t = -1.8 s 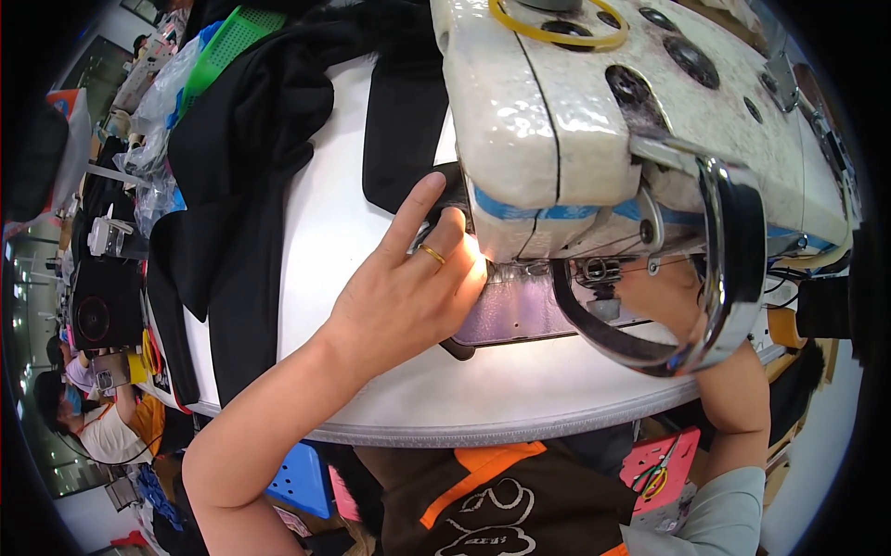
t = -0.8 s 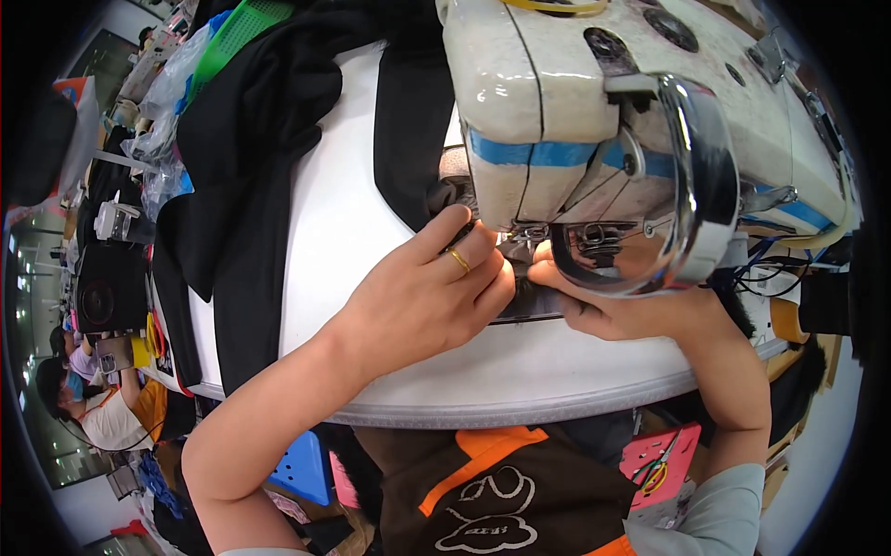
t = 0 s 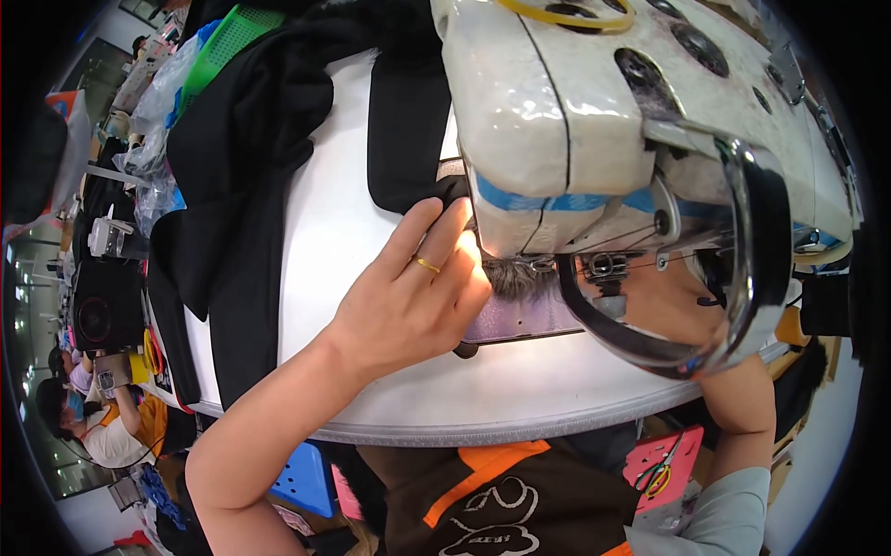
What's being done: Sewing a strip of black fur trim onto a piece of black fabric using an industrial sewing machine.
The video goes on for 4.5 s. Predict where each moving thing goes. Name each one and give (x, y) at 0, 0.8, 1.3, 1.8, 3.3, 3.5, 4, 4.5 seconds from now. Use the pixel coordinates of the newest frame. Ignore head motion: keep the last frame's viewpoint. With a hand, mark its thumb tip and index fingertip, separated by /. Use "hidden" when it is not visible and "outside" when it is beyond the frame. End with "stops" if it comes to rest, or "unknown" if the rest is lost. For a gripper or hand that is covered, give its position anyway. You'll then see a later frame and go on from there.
black garment with fur-cuffed sleeve: (408, 128) (405, 127) (387, 139) (410, 130) (412, 142) (414, 140) (405, 138) (407, 133)
left hand: (456, 280)/(453, 278) (469, 270)/(465, 266) (461, 273)/(449, 280) (480, 267)/(463, 265) (471, 306)/(477, 302) (461, 306)/(463, 299) (460, 295)/(469, 286) (450, 277)/(461, 266)
right hand: (577, 289)/(569, 263) (537, 234)/(527, 200) (523, 162)/(503, 125) (576, 293)/(567, 274) (549, 287)/(558, 276) (540, 290)/(562, 267) (577, 282)/(561, 242) (589, 279)/(586, 249)

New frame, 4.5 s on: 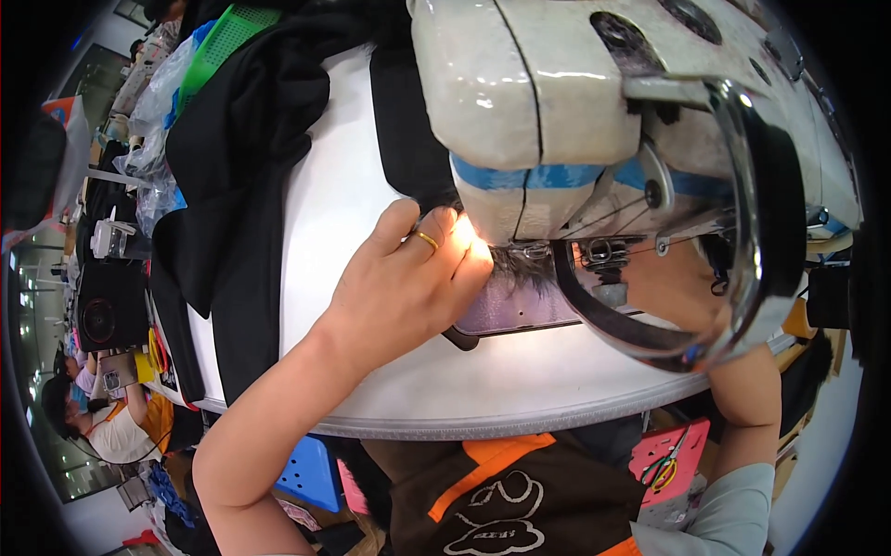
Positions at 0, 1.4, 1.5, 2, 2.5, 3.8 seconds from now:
black garment with fur-cuffed sleeve: (404, 125) (410, 122) (412, 121) (413, 106) (414, 133) (404, 131)
left hand: (449, 270)/(460, 258) (475, 272)/(473, 270) (478, 272)/(475, 270) (449, 248)/(473, 228) (478, 311)/(488, 300) (459, 295)/(467, 288)
right hand: (592, 271)/(589, 240) (635, 263)/(632, 255) (617, 252)/(617, 239) (613, 232)/(601, 214) (562, 321)/(548, 291) (584, 294)/(566, 266)

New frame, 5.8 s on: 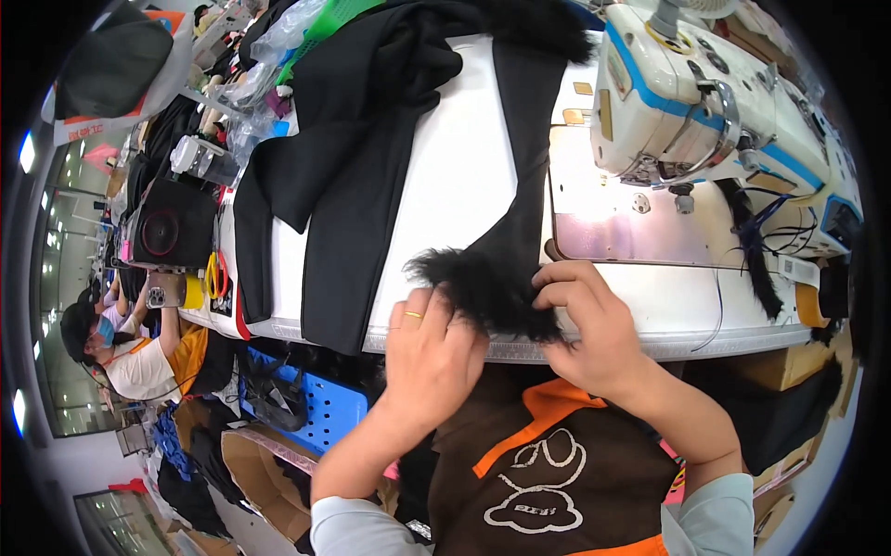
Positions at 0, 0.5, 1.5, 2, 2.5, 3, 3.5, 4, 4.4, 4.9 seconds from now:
black garment with fur-cuffed sleeve: (529, 139) (563, 151) (524, 130) stops
black fur trim strip: (750, 250) (750, 250) (695, 387) (626, 401) (605, 382) (579, 379) (574, 365) (581, 337) (610, 297) (598, 296)
left hand: (463, 325)/(473, 298) (483, 320)/(488, 296) (619, 428)/(610, 428) (488, 302)/(520, 298) (488, 307)/(516, 317) (498, 309)/(525, 317) (522, 293)/(563, 292) (491, 265)/(495, 224) (497, 257)/(503, 231) (572, 242)/(578, 220)
right hand: (550, 327)/(547, 301) (573, 362)/(575, 333) (663, 484)/(657, 462) (655, 452)/(646, 433) (783, 233)/(800, 230) (780, 269)/(782, 259) (688, 422)/(684, 411) (638, 385)/(628, 355) (692, 312)/(674, 290) (637, 251)/(625, 225)

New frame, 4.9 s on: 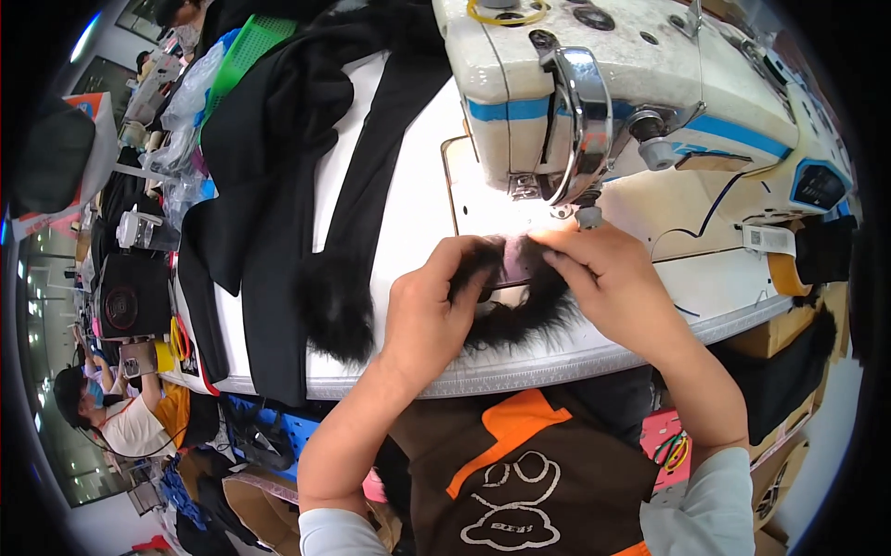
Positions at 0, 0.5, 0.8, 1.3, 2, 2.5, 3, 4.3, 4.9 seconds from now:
black fur trim strip: (518, 320) (522, 283) (520, 292) (520, 303) (525, 287) (528, 289) (527, 294) (523, 306) (510, 283)
left hand: (482, 266)/(485, 241) (495, 254)/(502, 238) (489, 260)/(493, 243) (493, 259)/(498, 243) (500, 255)/(505, 240) (499, 251)/(504, 237) (499, 251)/(505, 234) (494, 274)/(507, 246) (490, 252)/(497, 233)
right hand: (560, 261)/(541, 235) (550, 236)/(538, 216) (549, 245)/(547, 214) (539, 255)/(526, 229) (553, 258)/(554, 243) (544, 254)/(565, 243) (548, 247)/(534, 224) (554, 283)/(540, 254) (556, 249)/(538, 241)

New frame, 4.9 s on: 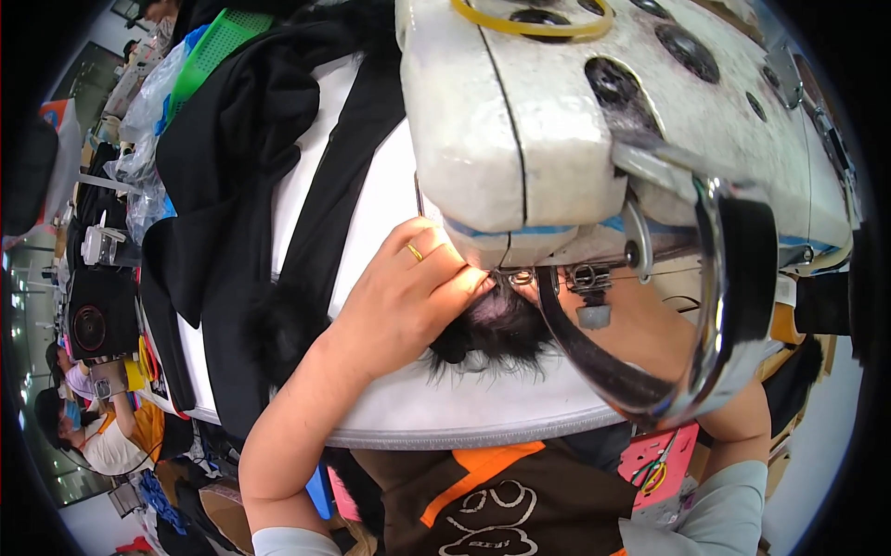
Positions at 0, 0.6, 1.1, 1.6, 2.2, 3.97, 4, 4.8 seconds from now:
black garment with fur-cuffed sleeve: (338, 174) (338, 174) (338, 174) (338, 174) (338, 174) (338, 174) (338, 174) (383, 209)
black fur trim strip: (490, 336) (498, 335) (495, 326) (499, 317) (509, 351) (524, 466) (520, 468) (471, 472)
left hand: (468, 300)/(477, 280) (469, 297)/(471, 275) (475, 265)/(467, 259) (475, 255)/(462, 251) (472, 316)/(478, 297) (481, 451)/(480, 437) (476, 457)/(473, 443) (399, 418)/(395, 399)
right hand: (544, 301)/(523, 286) (546, 290)/(530, 266) (571, 304)/(572, 260) (560, 278)/(561, 261) (531, 317)/(542, 285) (538, 434)/(532, 418) (535, 441)/(530, 425) (481, 459)/(475, 447)

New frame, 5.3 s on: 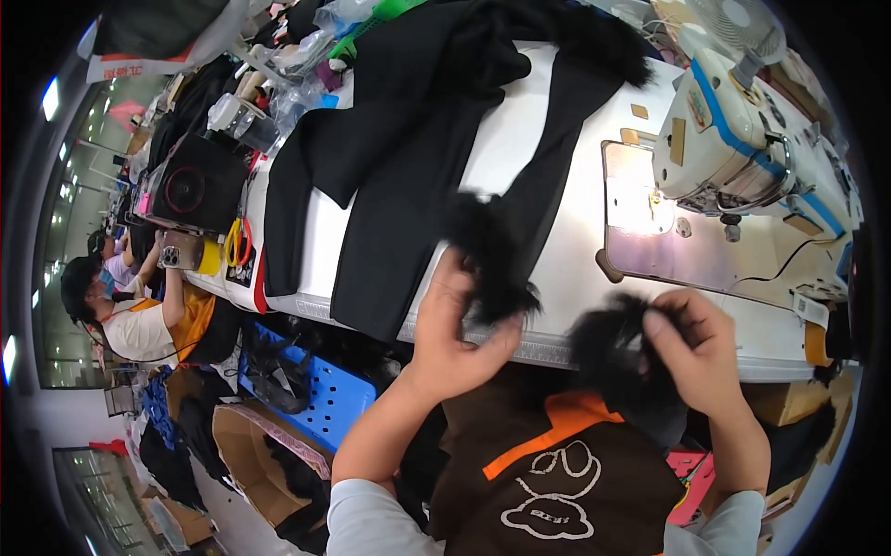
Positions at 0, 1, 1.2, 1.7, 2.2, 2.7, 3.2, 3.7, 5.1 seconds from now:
black garment with fur-cuffed sleeve: (550, 153) (580, 163) (579, 182) (571, 193) (572, 195) (588, 189) (572, 185) (568, 177) (562, 185)
black fur trim strip: (622, 347) (653, 324) (648, 332) (614, 315) (600, 322) (552, 341) (531, 307) (519, 295) (518, 273)
left hand: (513, 315)/(503, 280) (523, 330)/(547, 296) (527, 349)/(555, 319) (522, 346)/(545, 330) (509, 351)/(518, 338) (522, 342)/(516, 326) (530, 314)/(526, 287) (506, 313)/(512, 281) (509, 276)/(523, 291)
right hand: (653, 322)/(653, 313) (682, 307)/(682, 298) (679, 307)/(679, 296) (606, 342)/(621, 306) (595, 351)/(611, 331) (585, 383)/(609, 388) (553, 402)/(568, 400) (548, 367)/(555, 361) (541, 345)/(558, 325)

